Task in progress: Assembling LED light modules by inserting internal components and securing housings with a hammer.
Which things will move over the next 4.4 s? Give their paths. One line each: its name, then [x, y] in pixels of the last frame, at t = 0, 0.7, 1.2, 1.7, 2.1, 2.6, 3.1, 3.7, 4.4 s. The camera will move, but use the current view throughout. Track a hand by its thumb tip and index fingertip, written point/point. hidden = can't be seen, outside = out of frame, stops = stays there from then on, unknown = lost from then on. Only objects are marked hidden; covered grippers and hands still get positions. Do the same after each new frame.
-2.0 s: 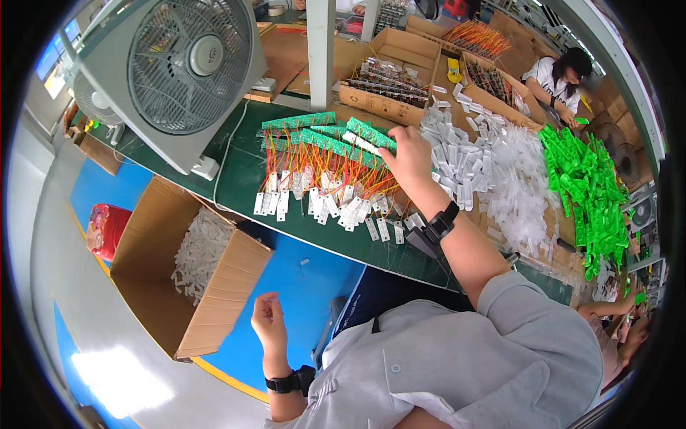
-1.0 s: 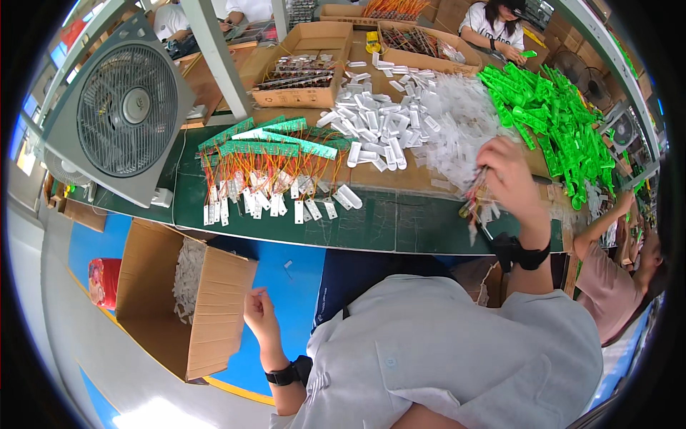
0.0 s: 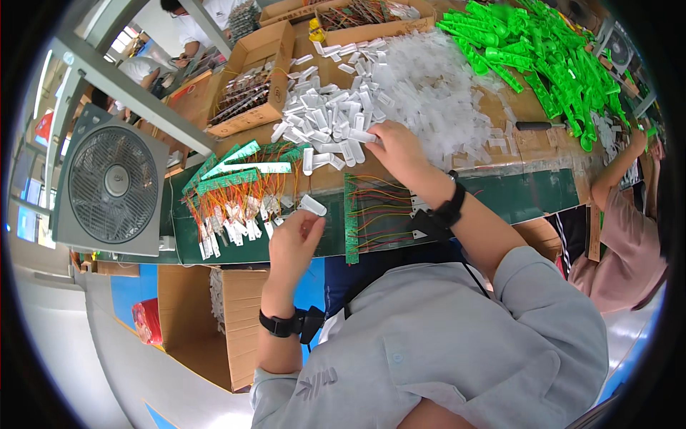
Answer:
green circuit strip with wired LED boards: [352, 217] [351, 197] [349, 200] [350, 198] [352, 197] [350, 196] [351, 221] [303, 184] [311, 192]
white plastic housing: [362, 136] [451, 219] [445, 213] [422, 223] [414, 215] [411, 242] [412, 232] [380, 232] [380, 232]
white plastic housing: hidden hidden hidden hidden hidden hidden [354, 150] [356, 149] [406, 197]
left hand: [324, 223]/[315, 223] [403, 235]/[400, 224] [411, 230]/[406, 225] [410, 225]/[400, 227] [406, 228]/[396, 228] [399, 230]/[391, 227] [346, 218]/[335, 201] [311, 206]/[301, 197] [348, 214]/[347, 206]
right hand: [368, 149]/[372, 138] [459, 229]/[460, 216] [454, 223]/[453, 208] [432, 231]/[428, 217] [421, 213]/[425, 214] [420, 234]/[419, 229] [421, 231]/[422, 228] [361, 153]/[371, 150] [415, 194]/[417, 189]

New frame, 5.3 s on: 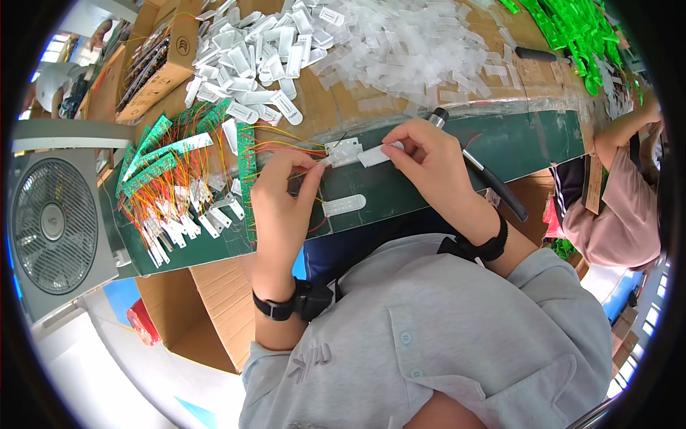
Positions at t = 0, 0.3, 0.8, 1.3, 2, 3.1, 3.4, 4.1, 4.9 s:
green circuit strip with wired LED boards: [248, 166] [249, 160] [249, 157] [249, 145] [244, 141] [248, 153] [248, 153] [245, 142] [245, 162]
white plastic housing: [379, 154] [335, 167] [320, 172] [342, 183] [346, 190] stops
white plastic housing: [286, 107] [286, 107] [286, 107] [286, 107] [287, 106] [331, 154] [327, 160] [323, 178] [344, 171]
left hand: [318, 167]/[308, 164] [320, 173]/[308, 178] [311, 180]/[301, 183] [313, 167]/[307, 160] [287, 161]/[282, 161] [320, 170]/[304, 175] [318, 165]/[301, 176] [308, 166]/[298, 169] [310, 139]/[303, 134]
right hand: [387, 151]/[390, 145] [349, 156]/[343, 154] [338, 164]/[342, 159] [356, 182]/[354, 178] [303, 123]/[311, 106] [349, 140]/[336, 160] [342, 154]/[327, 161] [334, 169]/[335, 160] [322, 62]/[321, 56]

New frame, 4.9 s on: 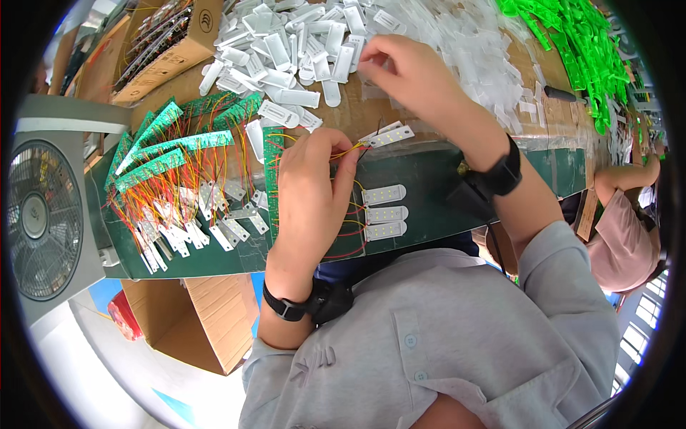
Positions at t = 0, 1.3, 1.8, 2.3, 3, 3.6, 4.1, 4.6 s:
green circuit strip with wired LED boards: [273, 172] [270, 170] [271, 150] [278, 141] [276, 134] [276, 135] [277, 141] [280, 165]
white plastic housing: [364, 71] [382, 150] [366, 144] [374, 144] [379, 153] [384, 171] stops
white plastic housing: hidden hidden hidden hidden hidden hidden [369, 46] [351, 147]
left hand: [350, 154]/[344, 148] [360, 159]/[342, 169] [351, 163]/[338, 165] [351, 169]/[346, 161] [300, 145]/[312, 132] [304, 153]/[309, 136] [335, 167]/[329, 172] [330, 147]/[307, 154]
right hand: [368, 69]/[367, 62] [401, 144]/[388, 139] [379, 140]/[375, 133] [388, 138]/[383, 135] [387, 143]/[383, 142] [381, 112]/[379, 108] [378, 60]/[376, 47] [384, 132]/[359, 128]

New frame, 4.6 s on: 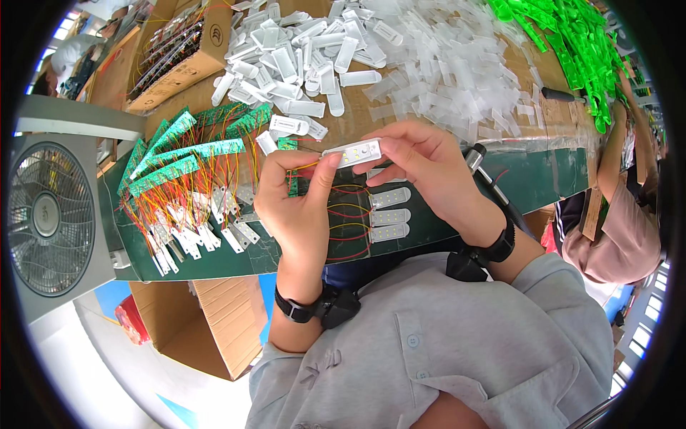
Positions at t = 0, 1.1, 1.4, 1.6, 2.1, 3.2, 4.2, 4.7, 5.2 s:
green circuit strip with wired LED boards: [289, 172] [288, 161] [289, 160] [285, 192] stops
white plastic housing: [354, 152] [359, 151] [357, 176] [360, 145] [376, 142] stops
translucent plastic cover: hidden hidden hidden hidden [435, 130] [430, 199] [380, 234] [385, 234] [385, 234]
left hand: [335, 153]/[314, 160] [338, 167]/[319, 150] [328, 169]/[324, 157] [318, 161]/[321, 164] [340, 236]/[339, 235] [364, 245]/[371, 233] [360, 247]/[369, 230] [361, 248]/[372, 217] [361, 247]/[368, 228]
right hand: [385, 138]/[362, 135] [374, 148]/[367, 138] [369, 167]/[361, 163] [370, 149]/[366, 145] [434, 138]/[435, 133] [436, 204]/[437, 196] [399, 257]/[393, 247] [390, 243]/[388, 231] [389, 243]/[391, 231]

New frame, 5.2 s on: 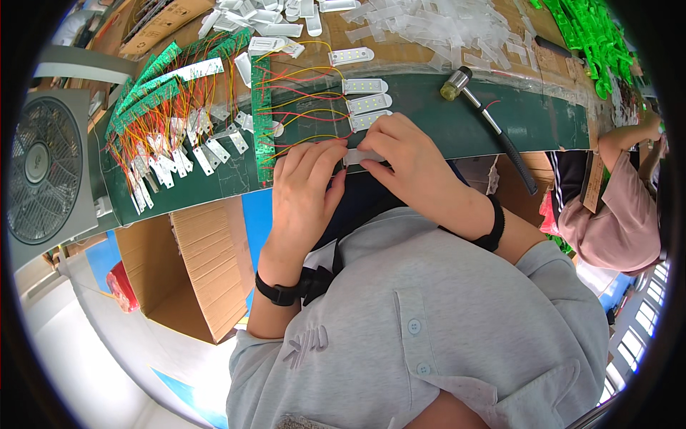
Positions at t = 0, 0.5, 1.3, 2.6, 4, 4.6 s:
white plastic housing: [363, 156] [365, 156] [365, 153] hidden [370, 170] [370, 170]
translucent plastic cover: [363, 156] [366, 156] [366, 153] hidden [370, 170] [370, 170]
translucent plastic cover: hidden hidden hidden hidden [402, 107] [379, 129]
black-handled mallet: [488, 115] [478, 104] [423, 127] [420, 169] [467, 109] [467, 109]
right hand: [368, 168]/[370, 152] [478, 115]/[486, 106] [435, 144]/[417, 118] [430, 180]/[424, 158] [418, 110]/[419, 102] [400, 141]/[390, 127]

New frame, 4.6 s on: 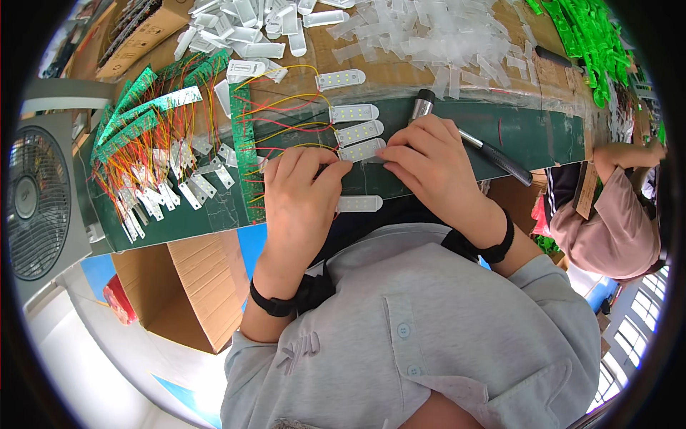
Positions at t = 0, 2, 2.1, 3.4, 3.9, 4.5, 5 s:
white plastic housing: [362, 150] [351, 163] [351, 163] [354, 162] [361, 160] [347, 164] [359, 160]
translucent plastic cover: [371, 157] [351, 163] [351, 163] [354, 162] [362, 160] [348, 164] [359, 160]
black-handled mallet: [467, 137] [467, 137] [467, 137] [467, 137] [467, 137] [404, 172] [420, 166]
left hand: [335, 179]/[345, 167] [334, 181]/[335, 141] [334, 181]/[335, 142] [336, 180]/[337, 153] [335, 179]/[337, 153] [336, 177]/[329, 142] [337, 176]/[339, 152]
right hand: [393, 168]/[383, 156] [368, 170]/[354, 148] [367, 170]/[353, 149] [366, 169]/[353, 149] [414, 151]/[418, 120] [406, 185]/[370, 155] [431, 172]/[412, 142]

